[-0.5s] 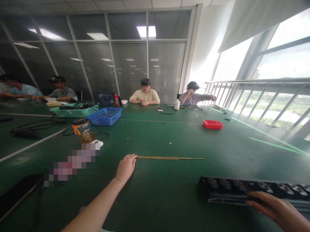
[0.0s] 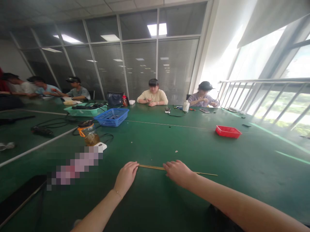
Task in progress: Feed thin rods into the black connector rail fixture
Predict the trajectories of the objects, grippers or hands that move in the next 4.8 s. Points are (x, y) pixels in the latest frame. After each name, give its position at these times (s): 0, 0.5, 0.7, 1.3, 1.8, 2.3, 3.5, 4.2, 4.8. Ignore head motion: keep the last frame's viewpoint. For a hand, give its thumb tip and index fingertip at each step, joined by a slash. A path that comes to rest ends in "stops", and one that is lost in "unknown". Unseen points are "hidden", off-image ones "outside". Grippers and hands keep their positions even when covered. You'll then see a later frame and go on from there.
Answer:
long thin wooden rod: (177, 170) (176, 170) (176, 167) (308, 226) outside outside outside stops
medium thin wooden rod: (170, 169) (168, 169) (168, 167) (281, 219) outside outside outside stops
short thin wooden rod: (162, 169) (161, 168) (161, 165) (264, 215) (269, 225) (277, 231) outside outside outside
left hand: (137, 167)/(140, 165) (136, 168)/(139, 165) (134, 165)/(135, 160) (135, 167)/(137, 164) (135, 169)/(138, 166) (136, 171)/(138, 170) (136, 173)/(138, 173) stops

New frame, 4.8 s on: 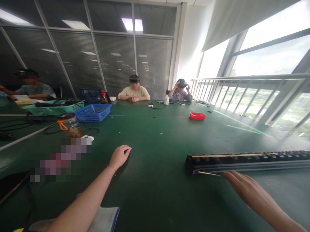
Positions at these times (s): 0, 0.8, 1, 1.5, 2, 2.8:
short thin wooden rod: (225, 176) (221, 158) (221, 158) (220, 157) (220, 156) (220, 155)
right hand: (234, 182)/(222, 175) (230, 166)/(218, 157) (229, 167)/(218, 158) (224, 165)/(220, 157) (226, 164)/(221, 156) (225, 163)/(222, 155)

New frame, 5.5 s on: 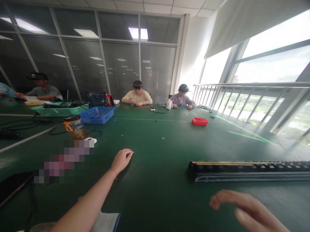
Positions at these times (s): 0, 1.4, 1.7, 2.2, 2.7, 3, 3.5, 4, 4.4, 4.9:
black connector rail fixture: (262, 171) (207, 172) stops
long thin wooden rod: (237, 162) (237, 162) (237, 162) (184, 162) (172, 152) (166, 156) (163, 151) stops
medium thin wooden rod: (228, 163) (228, 163) (228, 163) (228, 163) (228, 163) (228, 163) (228, 163) (228, 163) (177, 163) (168, 149)
left hand: (132, 153)/(134, 153) (132, 147)/(134, 145) (144, 158)/(145, 157) (145, 163)/(144, 163) (137, 148)/(138, 150) (134, 152)/(135, 155) (132, 151)/(134, 154) (143, 153)/(143, 155) (144, 160)/(143, 163) (140, 150)/(140, 152)
right hand: (228, 209)/(215, 198) (165, 176)/(168, 177) (168, 177)/(165, 170) stops

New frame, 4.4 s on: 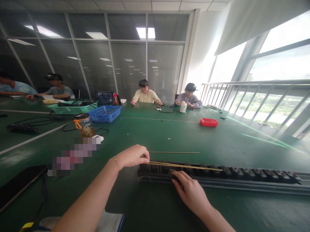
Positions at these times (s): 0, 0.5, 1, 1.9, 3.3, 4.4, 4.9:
black connector rail fixture: (218, 177) (218, 177) (218, 177) (218, 177) (259, 180) (252, 180) (252, 180)
medium thin wooden rod: (184, 166) (174, 150) (165, 152) (164, 153) (164, 153) (157, 152) (159, 152)
short thin wooden rod: (171, 166) (171, 166) (171, 166) (164, 154) (159, 153) (152, 152) (153, 153)
left hand: (149, 162)/(148, 164) (146, 151)/(145, 153) (141, 152)/(141, 153) (143, 152)/(144, 154) (143, 152)/(145, 153) (129, 149)/(132, 147) (130, 149)/(133, 148)
right hand: (175, 180)/(171, 174) (175, 180)/(171, 174) (176, 180)/(171, 174) (176, 180)/(171, 174) (242, 180)/(238, 179) (166, 156)/(163, 153) (156, 159)/(157, 153)

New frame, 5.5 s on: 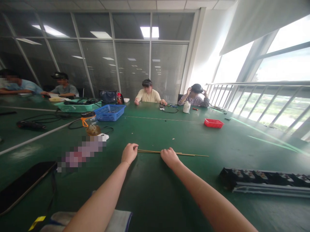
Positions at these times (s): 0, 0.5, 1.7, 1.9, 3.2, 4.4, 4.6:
black connector rail fixture: (272, 183) (272, 183) (272, 183) (272, 183) (272, 183) (253, 180) (230, 177)
long thin wooden rod: (173, 153) (194, 145) (284, 176) (285, 175) stops
medium thin wooden rod: (166, 153) (189, 147) (284, 178) (285, 177) (192, 163) stops
short thin wooden rod: (160, 152) (183, 150) (272, 175) (275, 175) (183, 163) stops
right hand: (160, 159)/(161, 153) (201, 151)/(189, 143) (285, 187)/(267, 171) (288, 188)/(269, 171) (277, 184)/(263, 167) (205, 175)/(204, 175) (184, 175)/(186, 176)

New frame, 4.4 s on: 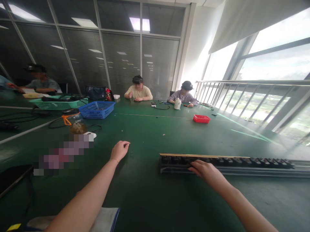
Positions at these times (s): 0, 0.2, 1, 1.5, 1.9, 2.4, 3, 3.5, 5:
black connector rail fixture: (228, 167) (209, 166) (205, 166) stops
long thin wooden rod: (205, 156) (205, 156) (185, 157) (185, 147) (165, 146) stops
medium thin wooden rod: (197, 156) (197, 156) (197, 156) (197, 156) (197, 156) (197, 156) (177, 156) (161, 147) (161, 148)
short thin wooden rod: (189, 155) (189, 155) (189, 155) (189, 155) (189, 155) (189, 155) (189, 155) (189, 155) (158, 150)
left hand: (128, 144)/(130, 145) (129, 145)/(131, 145) (149, 156)/(146, 158) (146, 144)/(145, 146) (137, 145)/(137, 148) (142, 144)/(141, 146) (148, 153)/(145, 154) (139, 147)/(137, 149) (140, 150)/(140, 152)
right hand: (190, 167)/(190, 167) (171, 168)/(174, 169) (169, 169)/(170, 167) stops

